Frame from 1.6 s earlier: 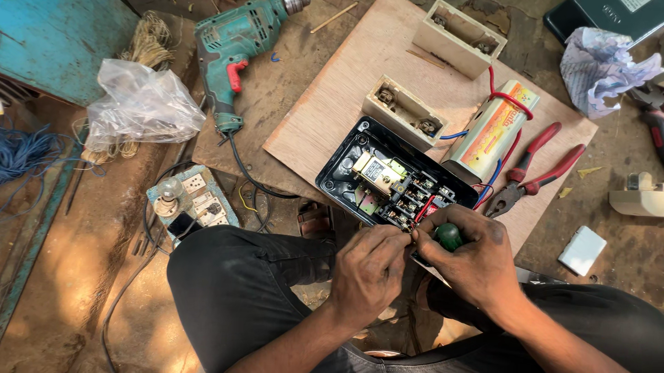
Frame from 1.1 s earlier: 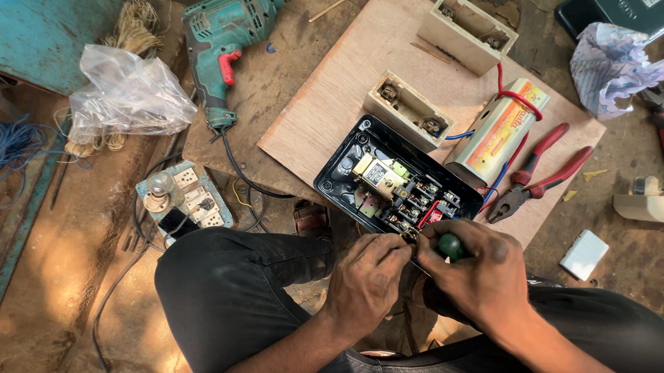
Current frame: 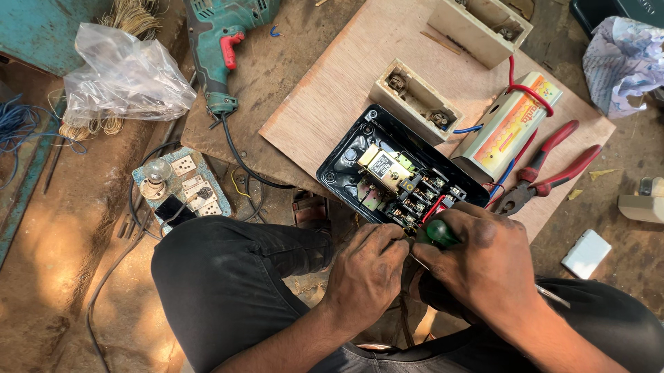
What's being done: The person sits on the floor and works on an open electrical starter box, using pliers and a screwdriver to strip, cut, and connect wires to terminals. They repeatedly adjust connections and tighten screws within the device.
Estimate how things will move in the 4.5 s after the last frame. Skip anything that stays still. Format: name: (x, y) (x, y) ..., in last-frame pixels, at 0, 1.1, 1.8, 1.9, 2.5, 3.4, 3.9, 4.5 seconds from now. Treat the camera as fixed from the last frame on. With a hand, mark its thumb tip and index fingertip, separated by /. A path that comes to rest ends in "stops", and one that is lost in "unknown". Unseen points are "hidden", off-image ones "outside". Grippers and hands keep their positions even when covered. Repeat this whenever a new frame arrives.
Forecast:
green-handled screwdriver: (437, 233) (433, 232) (439, 233) (439, 233) (444, 233) (450, 238) (448, 236) (442, 235)
right hand: (420, 249)/(445, 237) (422, 242)/(439, 217) (418, 241)/(432, 221) (414, 234)/(427, 217) (423, 231)/(433, 216) (425, 246)/(432, 221) (424, 242)/(429, 222) (425, 238)/(426, 218)

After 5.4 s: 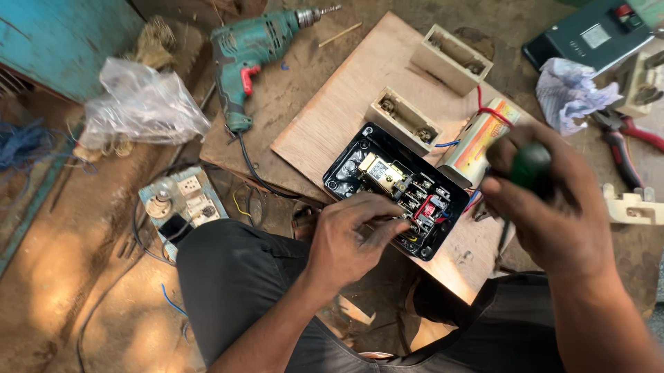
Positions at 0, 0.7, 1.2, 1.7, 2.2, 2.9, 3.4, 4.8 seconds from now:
green-handled screwdriver: (524, 184) (356, 143) (355, 143) (366, 138) (353, 139) (364, 162) (376, 163) (379, 153)
left hand: (401, 226)/(397, 210) (391, 193)/(387, 189) (391, 194)/(388, 189) (370, 170)/(374, 146) (318, 97)/(361, 104) (338, 59)/(342, 108) (356, 66)/(349, 112) (356, 71)/(382, 93)
right hand: (477, 182)/(493, 161) (327, 122)/(311, 80) (332, 120)/(314, 81) (328, 121)/(320, 67) (424, 120)/(422, 88) (407, 236)/(417, 225) stops

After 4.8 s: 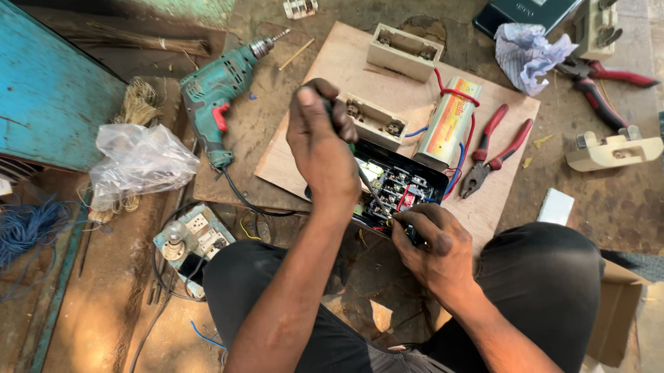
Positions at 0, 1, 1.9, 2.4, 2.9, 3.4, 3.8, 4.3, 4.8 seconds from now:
green-handled screwdriver: (351, 159) hidden (262, 136) stops
left hand: (307, 95)/(335, 107) (266, 102)/(249, 63) (381, 235)/(374, 229) (392, 232)/(384, 231) (381, 224)/(373, 228) (385, 229)/(369, 226) (435, 277)/(412, 228) (429, 276)/(404, 225) (413, 268)/(406, 230)
right hand: (396, 225)/(402, 215) (415, 233)/(418, 224) (421, 288)/(397, 231) (408, 287)/(401, 241) (419, 282)/(399, 236) (435, 255)/(427, 232) (470, 193)/(461, 179) (455, 182)/(456, 174) (488, 183)/(486, 163)

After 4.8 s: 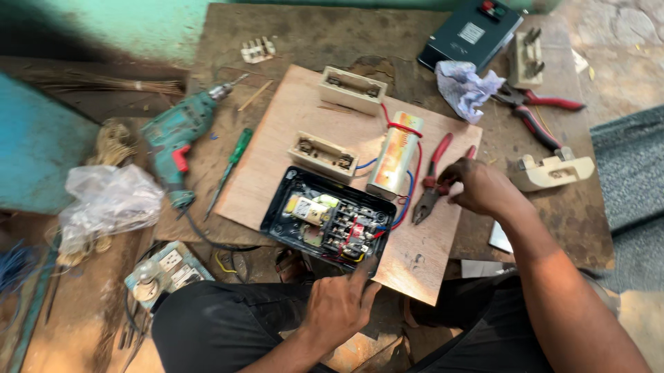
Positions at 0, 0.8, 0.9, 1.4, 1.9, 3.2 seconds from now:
red-handled combination pliers: (438, 181) (569, 185) (553, 198) (488, 201) (477, 216) (477, 216)
left hand: (377, 288)/(369, 251) (319, 237)/(312, 229) (317, 237)/(306, 229) (314, 236)/(308, 235) (283, 232)/(279, 233) (409, 216)/(390, 187)
right hand: (446, 199)/(443, 180) (579, 162)/(579, 182) (562, 182)/(569, 204) (486, 182)/(494, 199) (514, 176)/(533, 163) (460, 154)/(470, 134)

